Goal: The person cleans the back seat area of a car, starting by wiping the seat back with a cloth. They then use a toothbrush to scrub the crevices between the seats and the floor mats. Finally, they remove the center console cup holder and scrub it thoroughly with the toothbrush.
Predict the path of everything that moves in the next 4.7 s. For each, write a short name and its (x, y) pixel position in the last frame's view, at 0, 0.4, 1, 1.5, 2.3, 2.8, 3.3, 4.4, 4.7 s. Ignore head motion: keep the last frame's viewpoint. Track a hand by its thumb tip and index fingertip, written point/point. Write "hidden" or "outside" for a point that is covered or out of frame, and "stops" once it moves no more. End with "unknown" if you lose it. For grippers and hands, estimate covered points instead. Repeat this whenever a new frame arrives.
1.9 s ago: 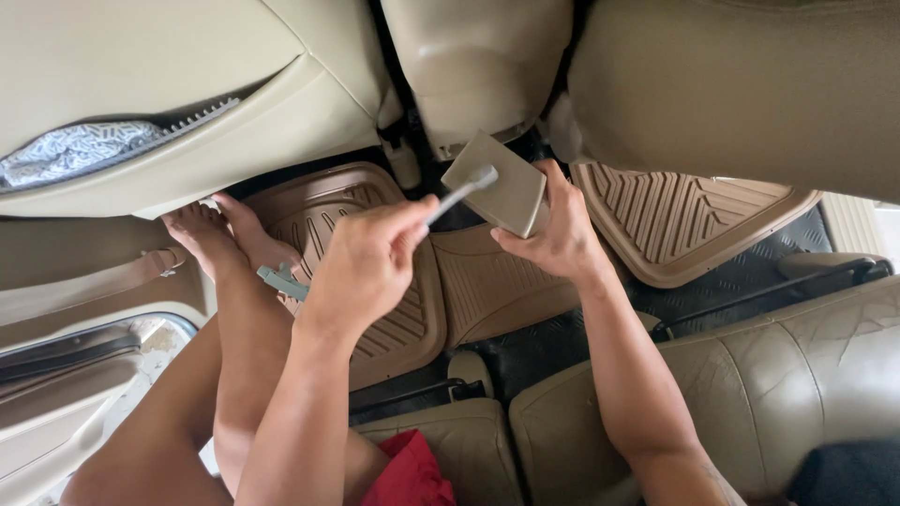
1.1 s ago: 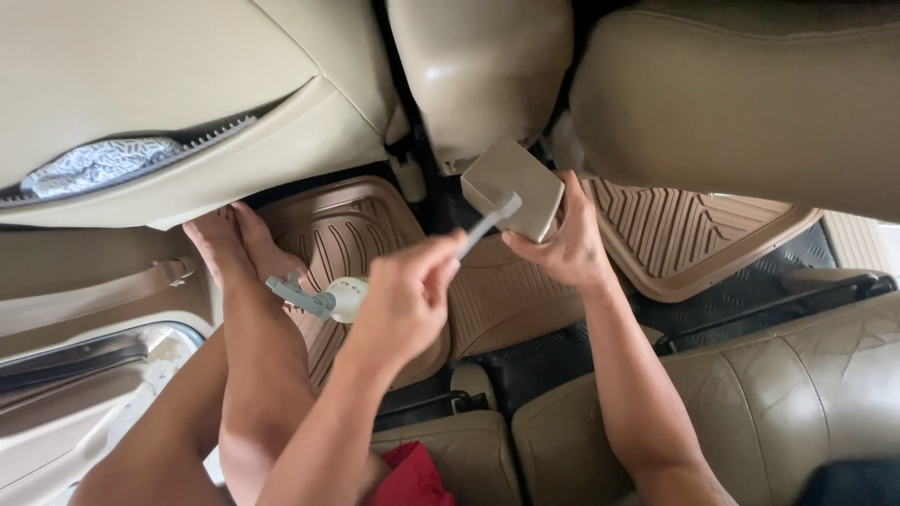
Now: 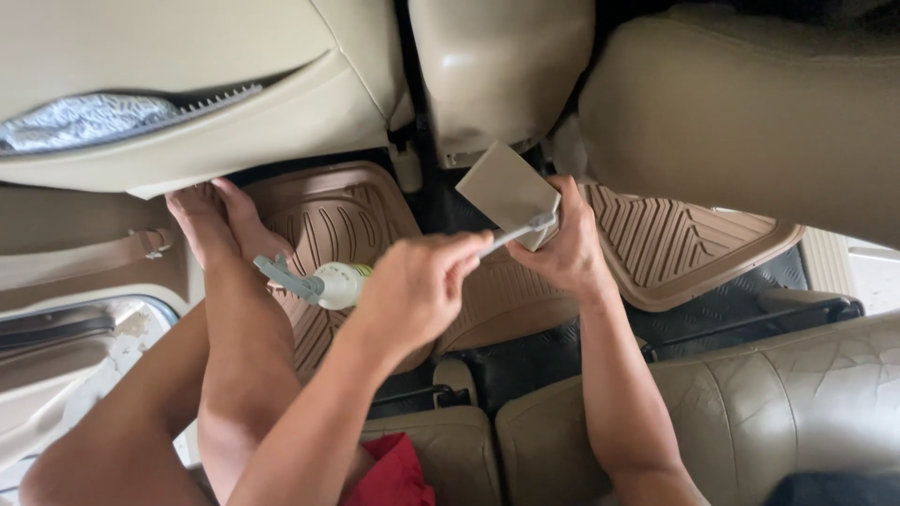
grey toothbrush: (499, 240) (467, 225) (478, 264) (470, 247) (436, 225) (424, 248) (428, 212) (485, 202) (477, 201)
beige plastic cup holder: (509, 193) (495, 231) (486, 240) (483, 244) (502, 229) (505, 226) (503, 229) (512, 186) (535, 170)
left hand: (470, 265)/(491, 262) (433, 232)/(432, 252) (448, 268)/(430, 302) (441, 264)/(460, 262) (407, 239)/(432, 228) (388, 256)/(418, 252) (386, 226)/(415, 212) (450, 243)/(476, 210) (447, 244)/(466, 207)
right hand: (514, 244)/(541, 189) (512, 276)/(507, 211) (504, 279)/(498, 216) (503, 283)/(492, 222) (517, 270)/(513, 203) (519, 271)/(518, 205) (521, 280)/(516, 205) (515, 234)/(536, 177) (524, 227)/(542, 179)

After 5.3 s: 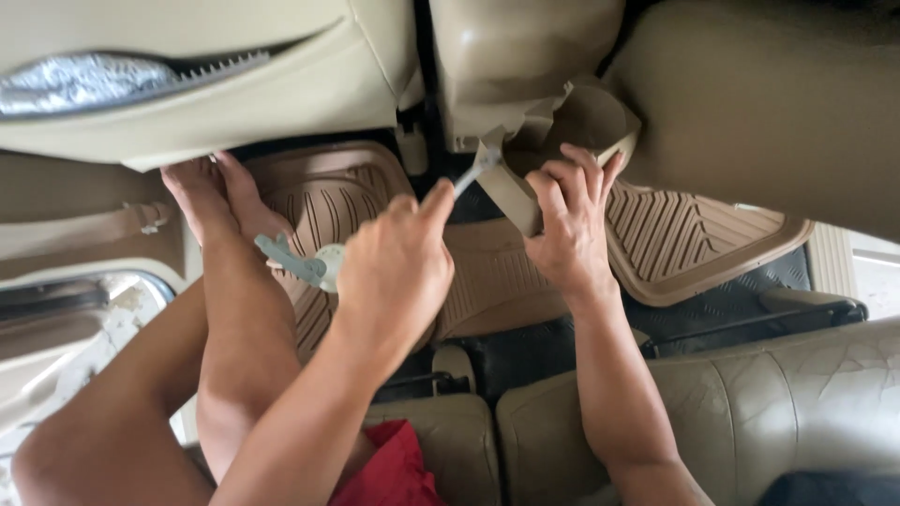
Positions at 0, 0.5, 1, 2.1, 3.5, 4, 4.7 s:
grey toothbrush: (464, 181) (442, 181) (435, 170) (469, 204) (541, 227) (517, 203) (541, 198)
beige plastic cup holder: (558, 155) (528, 160) (521, 155) (538, 178) (533, 247) (534, 237) (529, 209)
left hand: (418, 232)/(451, 193) (390, 238)/(425, 206) (386, 221)/(424, 191) (413, 251)/(454, 215) (497, 244)/(522, 247) (483, 236)/(512, 213) (503, 241)/(529, 209)
right hand: (539, 207)/(530, 181) (516, 207)/(505, 189) (518, 213)/(499, 189) (511, 213)/(541, 165) (610, 163)/(553, 169) (616, 174)/(568, 159) (602, 190)/(600, 166)

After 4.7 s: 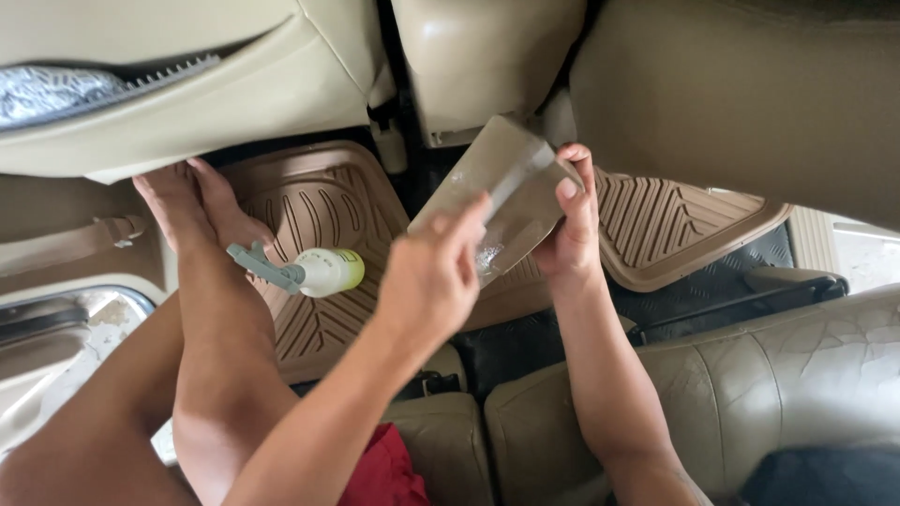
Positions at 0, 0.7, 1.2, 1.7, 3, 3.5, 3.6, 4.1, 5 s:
grey toothbrush: (503, 190) (476, 184) (503, 239) (445, 191) (437, 227) (450, 232) (448, 219) (494, 263) (480, 255)
beige plastic cup holder: (496, 201) (517, 202) (515, 199) (524, 187) (520, 263) (518, 226) (520, 205) (546, 184) (554, 182)
left hand: (468, 237)/(492, 203) (447, 229)/(472, 191) (469, 278)/(504, 234) (415, 229)/(441, 203) (395, 246)/(431, 242) (412, 254)/(441, 233) (407, 255)/(434, 223) (448, 310)/(477, 260) (443, 289)/(476, 259)
right hand: (566, 178)/(565, 153) (603, 164)/(583, 152) (610, 157)/(588, 144) (613, 151)/(578, 138) (550, 171)/(513, 168) (579, 156)/(535, 160) (601, 155)/(560, 146) (632, 159)/(601, 142) (638, 148)/(607, 133)

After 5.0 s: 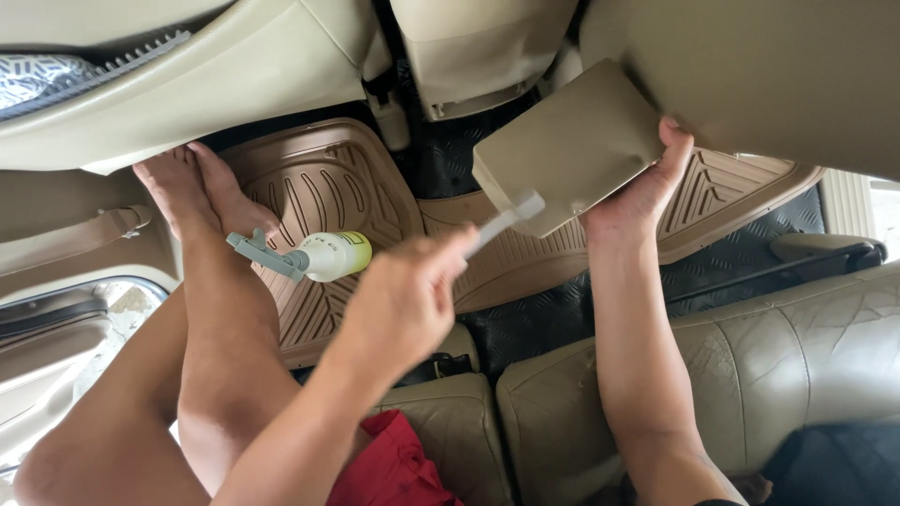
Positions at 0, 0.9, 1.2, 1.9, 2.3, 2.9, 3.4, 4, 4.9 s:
grey toothbrush: (488, 232) (386, 156) (476, 206) (518, 229) (518, 235) (430, 160) (480, 148) (571, 161) (614, 146)
beige plastic cup holder: (568, 149) (562, 152) (569, 147) (561, 150) (530, 175) (565, 184) (528, 267) (533, 270) (562, 215)
dark brown cloth: hidden hidden (753, 485) (753, 485) (753, 485) (753, 485) (753, 485) outside (652, 486)
left hand: (450, 270)/(484, 237) (363, 211)/(373, 164) (435, 251)/(458, 223) (469, 267)/(502, 225) (463, 273)/(498, 233) (399, 212)/(405, 166) (440, 201)/(465, 171) outside/(765, 504) outside/(581, 415)
right hand: (663, 106)/(627, 91) (657, 101)/(616, 91) (666, 101)/(633, 88) (662, 114)/(622, 100) (620, 119)/(572, 118) (625, 124)/(578, 127) (579, 174)/(494, 136) (603, 196)/(549, 170) (626, 154)/(603, 132)

